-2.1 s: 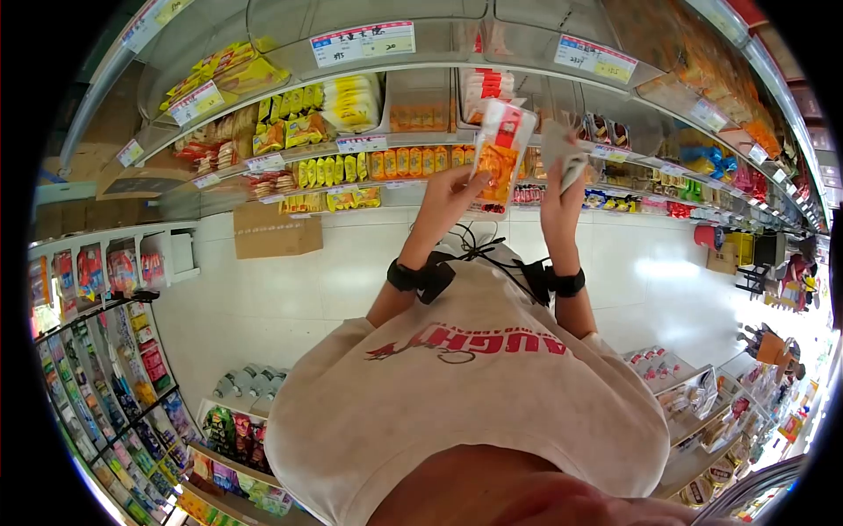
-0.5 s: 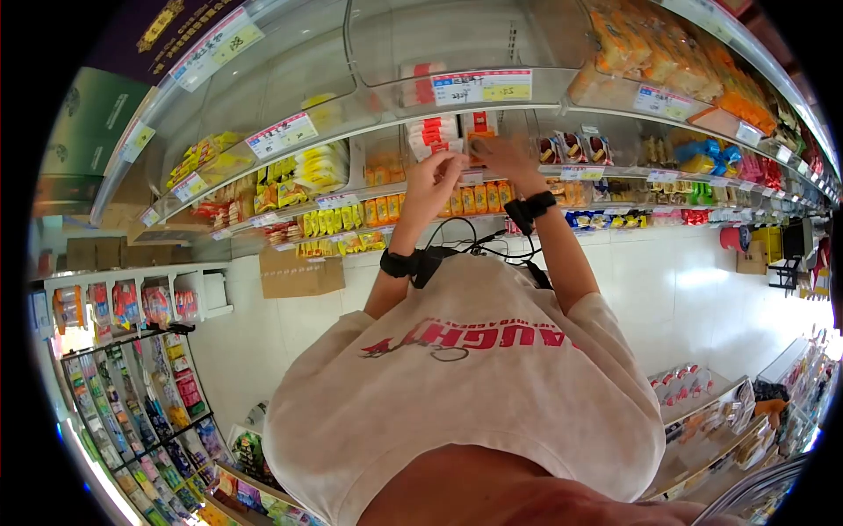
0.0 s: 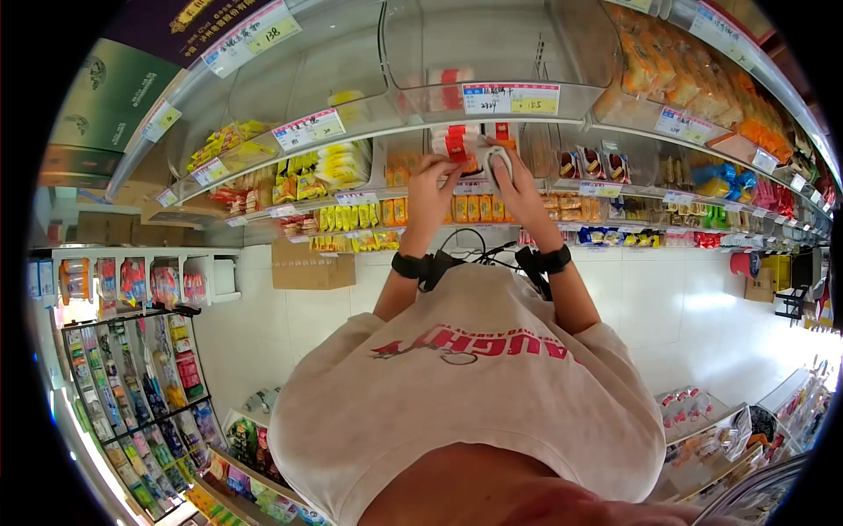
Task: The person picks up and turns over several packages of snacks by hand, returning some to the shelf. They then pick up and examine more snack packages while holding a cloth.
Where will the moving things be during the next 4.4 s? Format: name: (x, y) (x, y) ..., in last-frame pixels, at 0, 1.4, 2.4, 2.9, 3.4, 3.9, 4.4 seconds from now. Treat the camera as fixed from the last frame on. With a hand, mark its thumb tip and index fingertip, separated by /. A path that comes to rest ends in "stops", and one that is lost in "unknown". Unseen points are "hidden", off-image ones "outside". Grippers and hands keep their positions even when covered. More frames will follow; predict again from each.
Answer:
grey cloth: (497, 163) (526, 181) (553, 210) (559, 209) (526, 185) (518, 197) (529, 212)
red and white packet of orange snacks: (457, 149) (500, 169) (526, 177) (514, 170) (491, 169) (487, 187) (485, 175)
left hand: (460, 172)/(457, 161) (496, 177)/(509, 174) (528, 202)/(534, 195) (501, 178)/(501, 160) (493, 178)/(496, 187) (474, 159)/(477, 187) (474, 160)/(473, 186)
right hand: (499, 158)/(493, 140) (521, 189)/(539, 162) (533, 214)/(551, 197) (531, 216)/(538, 209) (512, 190)/(517, 173) (501, 199)/(501, 198) (511, 215)/(509, 206)

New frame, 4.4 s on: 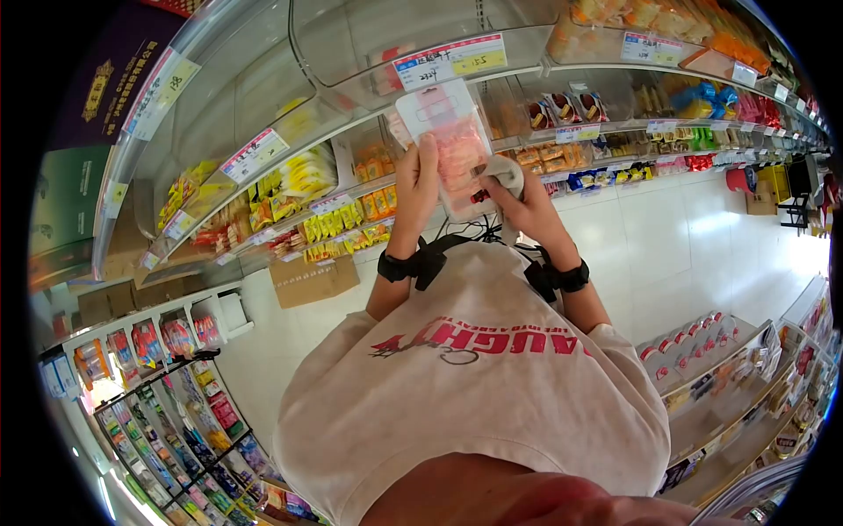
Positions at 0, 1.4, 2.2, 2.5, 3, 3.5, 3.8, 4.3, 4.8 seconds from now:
grey cloth: (504, 176) (486, 143) (451, 133) (460, 140) (483, 147) (442, 140) (415, 163) (398, 209) (442, 199)
red and white packet of orange snacks: (450, 149) (477, 116) (469, 108) stops
red and white packet of orange snacks: (417, 126) (417, 126) (417, 126) (419, 129) (439, 154) (420, 172) (392, 168) (363, 206) (395, 183)
left hand: (430, 137)/(438, 164) (471, 132)/(472, 116) (408, 145)/(394, 141) (402, 149)/(385, 142) (430, 167)/(419, 159) (414, 188)/(408, 181) (371, 197)/(354, 186) (327, 208)/(355, 222) (386, 195)/(392, 189)
right hand: (486, 184)/(482, 175) (494, 156)/(481, 123) (440, 142)/(437, 119) (454, 148)/(441, 128) (486, 126)/(476, 121) (424, 143)/(420, 147) (397, 181)/(401, 173) (376, 206)/(387, 203) (420, 200)/(421, 193)

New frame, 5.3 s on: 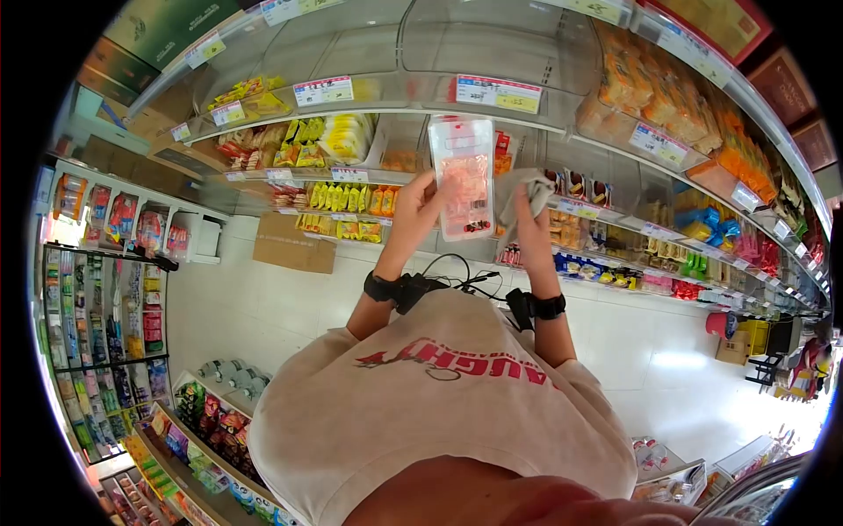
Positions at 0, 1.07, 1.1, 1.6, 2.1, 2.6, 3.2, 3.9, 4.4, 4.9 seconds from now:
grey cloth: (524, 192) (518, 214) (514, 216) (479, 216) (495, 197) (469, 198) (509, 191) (522, 161) (506, 147) (488, 157)
red and white packet of orange snacks: (464, 178) (489, 174) (499, 176) (441, 202) (436, 186) (447, 222) (486, 177) (498, 151) stops
left hand: (454, 184)/(457, 179) (505, 190)/(505, 183) (499, 187)/(503, 184) (412, 172)/(429, 188) (417, 186)/(419, 171) (418, 224)/(421, 214) (458, 193)/(460, 177) (493, 159)/(492, 138) (438, 143)/(428, 127) (438, 158)/(436, 150)
right hand: (521, 187)/(513, 186) (510, 215)/(519, 185) (500, 216)/(511, 182) (463, 214)/(461, 213) (479, 197)/(480, 193) (456, 182)/(466, 177) (489, 189)/(494, 187) (525, 183)/(538, 149) (494, 151)/(502, 142) (479, 157)/(493, 145)

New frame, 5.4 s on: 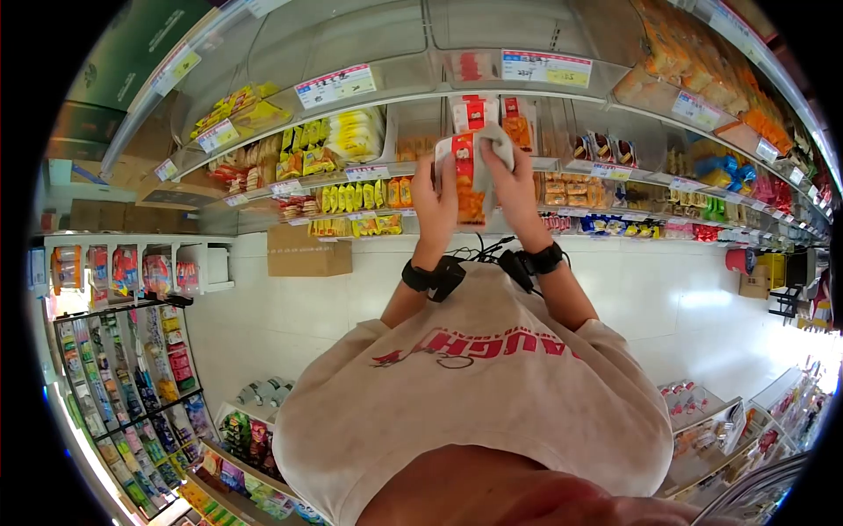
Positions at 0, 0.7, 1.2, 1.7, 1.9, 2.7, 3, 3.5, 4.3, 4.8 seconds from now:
grey cloth: (495, 151) (413, 199) (442, 169) (506, 175) (540, 172) (589, 204) (594, 189) (612, 180) (578, 205) (525, 196)
red and white packet of orange snacks: (462, 181) (400, 164) (414, 172) (466, 167) (498, 135) (541, 171) (572, 175) (580, 192) (533, 187) (485, 203)
left hand: (451, 158)/(450, 160) (385, 182)/(399, 159) (410, 176)/(411, 164) (468, 169)/(460, 157) (503, 170)/(499, 154) (566, 186)/(560, 178) (571, 214)/(584, 178) (576, 228)/(587, 181) (530, 227)/(536, 184) (470, 215)/(476, 223)
right hand: (485, 146)/(481, 142) (417, 210)/(396, 168) (434, 175)/(436, 161) (491, 193)/(491, 184) (529, 189)/(535, 166) (574, 208)/(567, 199) (586, 202)/(574, 180) (602, 188)/(600, 165) (599, 190)/(576, 167) (507, 197)/(508, 183)

